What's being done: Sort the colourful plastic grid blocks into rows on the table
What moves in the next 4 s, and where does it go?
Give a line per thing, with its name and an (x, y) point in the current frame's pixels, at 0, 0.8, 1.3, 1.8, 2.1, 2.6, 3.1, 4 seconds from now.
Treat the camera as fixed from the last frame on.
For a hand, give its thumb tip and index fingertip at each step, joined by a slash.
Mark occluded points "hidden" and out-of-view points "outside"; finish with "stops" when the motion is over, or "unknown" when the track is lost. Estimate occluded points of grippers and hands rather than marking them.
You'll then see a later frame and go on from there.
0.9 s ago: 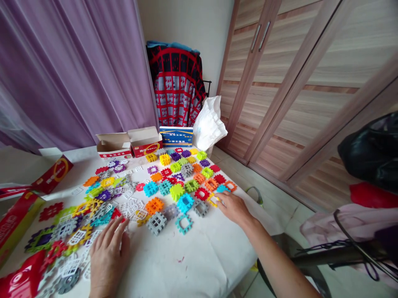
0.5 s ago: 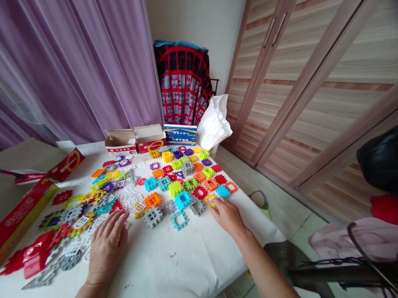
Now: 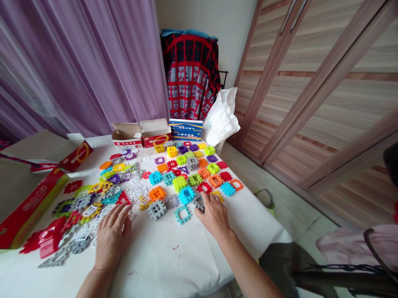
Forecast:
right hand: (198, 207)/(201, 194) (186, 201)/(192, 187) (182, 203)/(188, 186) (183, 203)/(187, 188) (183, 204)/(183, 199) (176, 206)/(177, 204) (179, 203)/(180, 197) (182, 198)/(188, 190)

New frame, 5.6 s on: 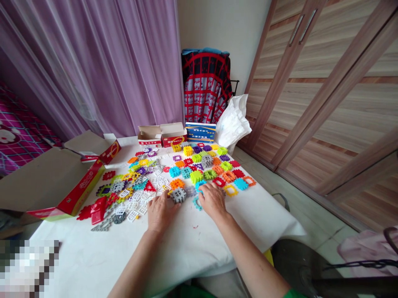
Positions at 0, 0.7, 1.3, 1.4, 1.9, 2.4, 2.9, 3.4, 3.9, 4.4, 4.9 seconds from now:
left hand: (176, 204)/(169, 192) (176, 203)/(171, 187) (175, 204)/(171, 187) (169, 204)/(168, 190) (144, 216)/(148, 211) (141, 217)/(146, 209) (141, 217)/(146, 209) (141, 217)/(146, 209) (123, 206)/(127, 199) (120, 203)/(126, 195) (102, 202)/(108, 195)
right hand: (200, 192)/(198, 192) (192, 195)/(185, 187) (197, 188)/(192, 187) (195, 196)/(189, 197) (185, 186)/(181, 185) (184, 185)/(173, 184) (182, 187)/(172, 184) (183, 188)/(174, 182) (154, 183)/(148, 183) (141, 186)/(140, 185) (130, 189)/(127, 187)

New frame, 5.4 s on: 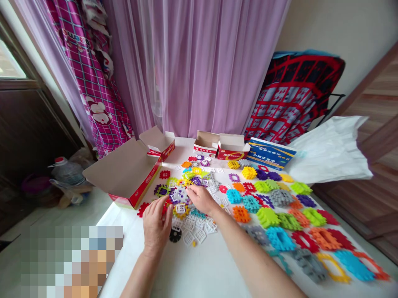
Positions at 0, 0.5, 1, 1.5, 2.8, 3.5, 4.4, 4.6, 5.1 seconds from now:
grey square grid block: (179, 195) (211, 213) (253, 225) (272, 230) (343, 238) (341, 239) (332, 240) (313, 236) (265, 238)
left hand: (171, 205)/(170, 197) (213, 224)/(204, 226) (255, 228)/(236, 224) (272, 236)/(255, 235) (208, 222)/(209, 212) (209, 222)/(207, 220) stops
right hand: (187, 189)/(187, 198) (216, 208)/(212, 206) (239, 232)/(249, 207) (261, 235)/(266, 218) (332, 244)/(343, 239) (330, 244)/(336, 237) (320, 243)/(331, 238) (302, 242)/(313, 236) (252, 243)/(264, 240)

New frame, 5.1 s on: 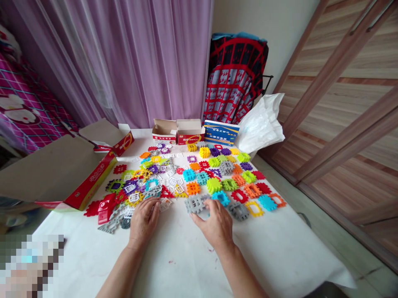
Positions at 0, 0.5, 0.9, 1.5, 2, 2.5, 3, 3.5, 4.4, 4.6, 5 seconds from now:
yellow open frame block: (142, 175) (142, 175) (142, 175) (142, 175) (142, 175) (142, 175) (143, 175) (144, 170) (193, 205) (198, 201) (212, 204)
left hand: (158, 205)/(161, 204) (157, 204)/(160, 203) (158, 204)/(160, 203) (146, 201)/(150, 199) (138, 200)/(143, 198) (150, 202)/(150, 192) (137, 180)/(140, 173) (136, 168)/(142, 171) (197, 210)/(191, 220) (202, 208)/(196, 213) (215, 208)/(209, 215)
right hand: (194, 211)/(204, 205) (191, 212)/(202, 207) (191, 212)/(202, 206) (172, 220)/(167, 210) (169, 223)/(166, 204) (170, 224)/(163, 210) (183, 178)/(176, 172) (184, 180)/(178, 178) (203, 206)/(201, 199) (206, 211)/(206, 198) (219, 216)/(219, 198)

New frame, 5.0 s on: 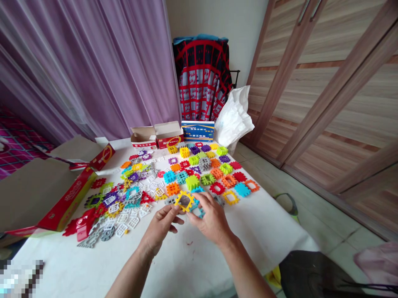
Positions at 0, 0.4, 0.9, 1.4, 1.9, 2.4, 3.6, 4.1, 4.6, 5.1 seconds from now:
yellow open frame block: (184, 201) (192, 207) (203, 197) (207, 203) (211, 204) (202, 206) (214, 210) (208, 206) (201, 207) (234, 195)
left hand: (180, 205)/(181, 212) (185, 206)/(184, 214) (200, 206)/(198, 210) (204, 213)/(199, 217) (210, 213)/(205, 217) (197, 207)/(193, 212) (208, 210)/(205, 210) (204, 213)/(200, 214) (201, 214)/(197, 215) (148, 205)/(146, 202)
right hand: (191, 211)/(190, 195) (201, 215)/(196, 196) (212, 212)/(212, 202) (207, 215)/(211, 202) (208, 214)/(214, 207) (232, 204)/(231, 201) (238, 204)/(231, 202) (216, 216)/(212, 204) (211, 217)/(203, 213) (245, 205)/(240, 201)

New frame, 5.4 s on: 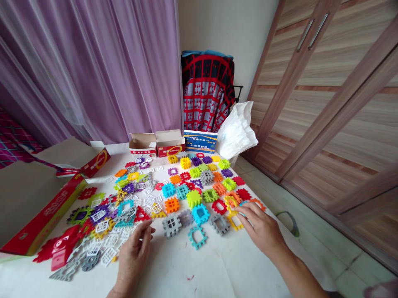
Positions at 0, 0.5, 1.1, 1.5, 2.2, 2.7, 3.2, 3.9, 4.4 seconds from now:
yellow open frame block: (232, 203) (223, 183) (233, 197) (236, 218) (234, 220) hidden hidden (228, 221) (228, 221)
yellow square grid block: (134, 176) (134, 176) (134, 176) (134, 176) (134, 176) (134, 176) (132, 178) (138, 181) (125, 217)
left hand: (151, 230)/(150, 224) (150, 231)/(151, 224) (151, 229)/(149, 224) (152, 229)/(150, 223) (151, 227)/(152, 224) (98, 225)/(103, 222) (103, 227)/(109, 222) (107, 223)/(113, 218) (111, 220)/(121, 221)
right hand: (240, 213)/(233, 209) (230, 191)/(225, 189) (243, 205)/(237, 205) (249, 224)/(245, 228) (237, 213)/(230, 213) (156, 183)/(151, 185) (133, 182)/(134, 178) (145, 177)/(142, 180) (135, 209)/(132, 210)

